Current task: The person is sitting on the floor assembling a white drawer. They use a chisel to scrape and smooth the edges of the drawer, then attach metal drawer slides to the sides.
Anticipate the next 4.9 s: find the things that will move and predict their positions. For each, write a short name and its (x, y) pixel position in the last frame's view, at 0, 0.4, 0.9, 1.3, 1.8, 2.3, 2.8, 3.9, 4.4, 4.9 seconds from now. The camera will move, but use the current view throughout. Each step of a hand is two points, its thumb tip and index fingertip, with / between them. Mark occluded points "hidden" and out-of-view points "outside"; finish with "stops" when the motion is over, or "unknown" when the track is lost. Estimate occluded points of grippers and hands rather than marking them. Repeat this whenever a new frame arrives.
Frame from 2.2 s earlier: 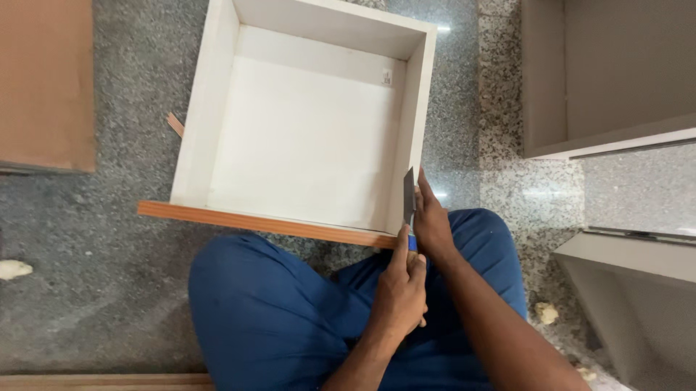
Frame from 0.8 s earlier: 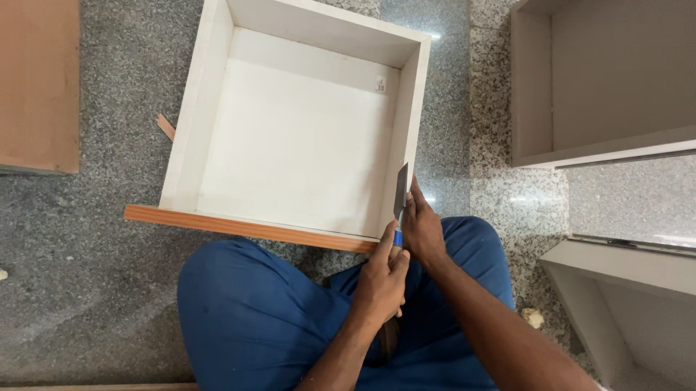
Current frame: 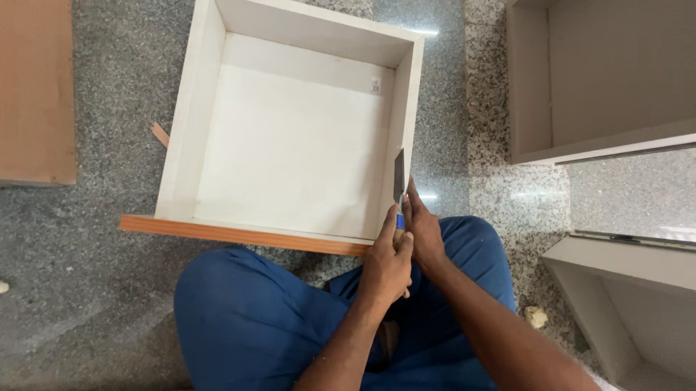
chisel with brown and blue handle: (400, 220) (403, 206) (402, 204) (403, 193) (404, 172) (410, 139) (410, 101) (336, 170) stops
left hand: (410, 232)/(391, 201) (414, 219)/(395, 192) (413, 221)/(397, 191) (413, 205)/(397, 177) (416, 184)/(398, 159) (421, 149)/(404, 129) (419, 112)/(406, 93) (347, 188)/(323, 158) stops
right hand: (405, 200)/(411, 176) (405, 205)/(413, 177) (422, 162)/(401, 174) (419, 156)/(399, 176) (417, 156)/(396, 183) (396, 172)/(393, 179) (416, 164)/(401, 181) (402, 56)/(418, 65) (418, 38)/(425, 27) (416, 172)/(397, 159)

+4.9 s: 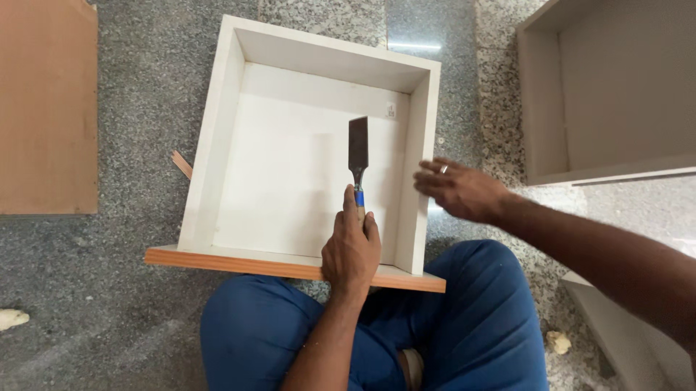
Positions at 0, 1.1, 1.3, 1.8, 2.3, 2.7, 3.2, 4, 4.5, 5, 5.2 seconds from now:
chisel with brown and blue handle: (360, 198) (419, 131) (411, 139) (419, 150) (422, 154) (421, 153) (422, 166) (425, 152) (416, 163) (418, 171) (418, 174)
left hand: (370, 216)/(348, 185) (413, 193)/(405, 167) (415, 191)/(408, 181) (418, 202)/(412, 199) (420, 206)/(412, 204) (420, 206)/(412, 204) (422, 220)/(412, 218) (425, 205)/(416, 205) (419, 215)/(409, 215) (418, 222)/(407, 223) (420, 228)/(407, 228)
right hand: (435, 195)/(416, 183) (421, 60)/(423, 66) (395, 77)/(406, 66) (413, 108)/(429, 83) (414, 111)/(425, 85) (412, 112)/(425, 85) (416, 127)/(429, 100) (417, 111)/(429, 85) (407, 126)/(418, 100) (407, 130)/(418, 104) (410, 136)/(420, 110)

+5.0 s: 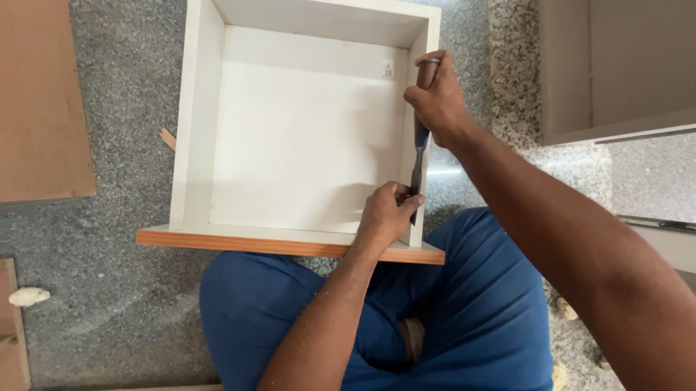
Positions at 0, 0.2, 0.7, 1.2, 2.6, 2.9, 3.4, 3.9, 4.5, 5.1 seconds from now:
chisel with brown and blue handle: (421, 139) (422, 143) (423, 127) (456, 91) (411, 139) (407, 138) (407, 150) (411, 151) (426, 146) (493, 195)
left hand: (420, 197)/(409, 197) (423, 202)/(409, 201) (412, 192)/(409, 188) (402, 228)/(396, 203) (412, 200)/(409, 194) (410, 202)/(406, 197) (409, 214)/(400, 206) (410, 215)/(401, 205) (410, 213)/(401, 203) (395, 244)/(388, 239)
right hand: (408, 93)/(421, 60) (413, 100)/(424, 68) (416, 77)/(429, 42) (454, 24)/outside (394, 94)/(413, 46) (392, 96)/(420, 37) (389, 110)/(404, 62) (400, 107)/(413, 57) (421, 100)/(435, 60) (477, 150)/(501, 107)

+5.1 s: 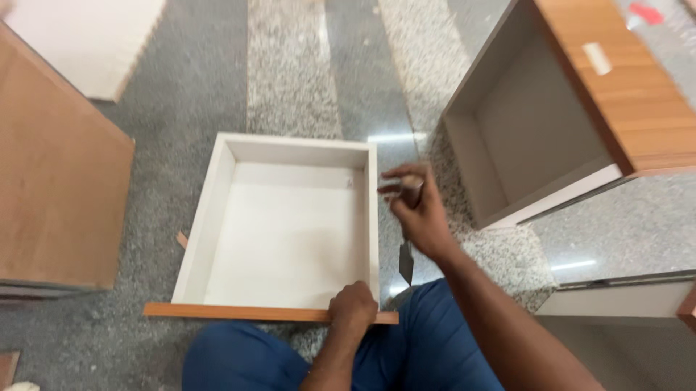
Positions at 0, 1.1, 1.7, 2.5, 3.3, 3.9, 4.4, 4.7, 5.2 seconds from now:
white drawer with wood-grain front: (287, 226) (287, 226) (287, 226) (286, 191) (289, 180) (284, 175) (288, 168) (271, 167) (258, 175)
chisel with brown and blue handle: (409, 228) (475, 238) (478, 267) (419, 188) (397, 196) (420, 207) (433, 213) (409, 191) (370, 153)
left hand: (368, 296)/(362, 294) (386, 256)/(371, 228) (386, 219)/(371, 188) (378, 299)/(366, 258) (255, 263)/(270, 251) (324, 286)/(316, 254) (289, 263)/(290, 257) (205, 253)/(205, 246) (226, 239)/(194, 271)
right hand: (394, 200)/(398, 171) (485, 208)/(506, 189) (485, 243)/(489, 239) (384, 219)/(379, 217) (360, 227)/(362, 220) (375, 215)/(367, 207) (387, 210)/(377, 195) (334, 240)/(333, 228) (342, 158)/(368, 127)

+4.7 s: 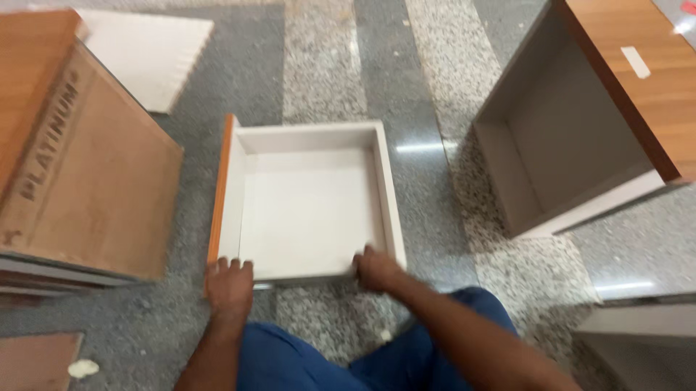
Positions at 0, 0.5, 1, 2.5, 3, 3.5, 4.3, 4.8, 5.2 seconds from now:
white drawer with wood-grain front: (307, 206) (292, 211) (297, 219) (344, 231) (341, 232) (349, 226) stops
chisel with brown and blue handle: (431, 229) (393, 193) hidden (451, 258) (452, 253) (414, 307) (471, 262) (481, 265) (466, 271)
left hand: (243, 278)/(244, 273) (262, 266)/(232, 295) (296, 285)/(272, 281) (337, 334)/(324, 329) (410, 318)/(400, 302) (378, 299)/(386, 305) (435, 285)/(453, 290) (444, 286)/(461, 292) (429, 291)/(443, 294)
right hand: (359, 274)/(359, 263) (367, 197)/(392, 170) (371, 229)/(384, 215) (479, 201)/(478, 202) (514, 230)/(510, 238) (456, 302)/(450, 302) (480, 259)/(476, 261) (488, 264)/(490, 267) (475, 269)/(477, 273)

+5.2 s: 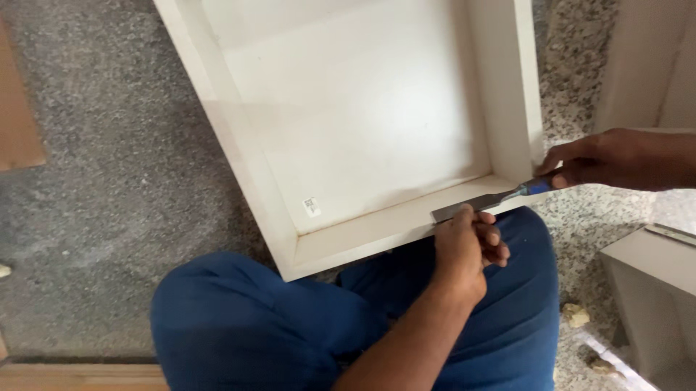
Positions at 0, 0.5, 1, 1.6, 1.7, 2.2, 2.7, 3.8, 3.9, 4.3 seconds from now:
chisel with brown and blue handle: (535, 187) (518, 185) (453, 201) (389, 218) (380, 218) (427, 193) (356, 281) (236, 311) (239, 312) (234, 327)
left hand: (464, 206)/(487, 220) (444, 208)/(466, 224) (388, 228)/(405, 243) (334, 251)/(352, 262) (327, 252)/(346, 262) (332, 287)/(305, 263) (376, 293)/(362, 257) (217, 344)/(248, 302) (217, 341)/(248, 302) (236, 367)/(261, 312)
right hand: (550, 185)/(543, 181) (532, 183)/(527, 181) (466, 196)/(467, 194) (392, 224)/(398, 216) (383, 219)/(391, 212) (435, 193)/(438, 186) (384, 284)/(361, 274) (312, 267)/(299, 295) (314, 268)/(301, 297) (279, 326)/(260, 298)

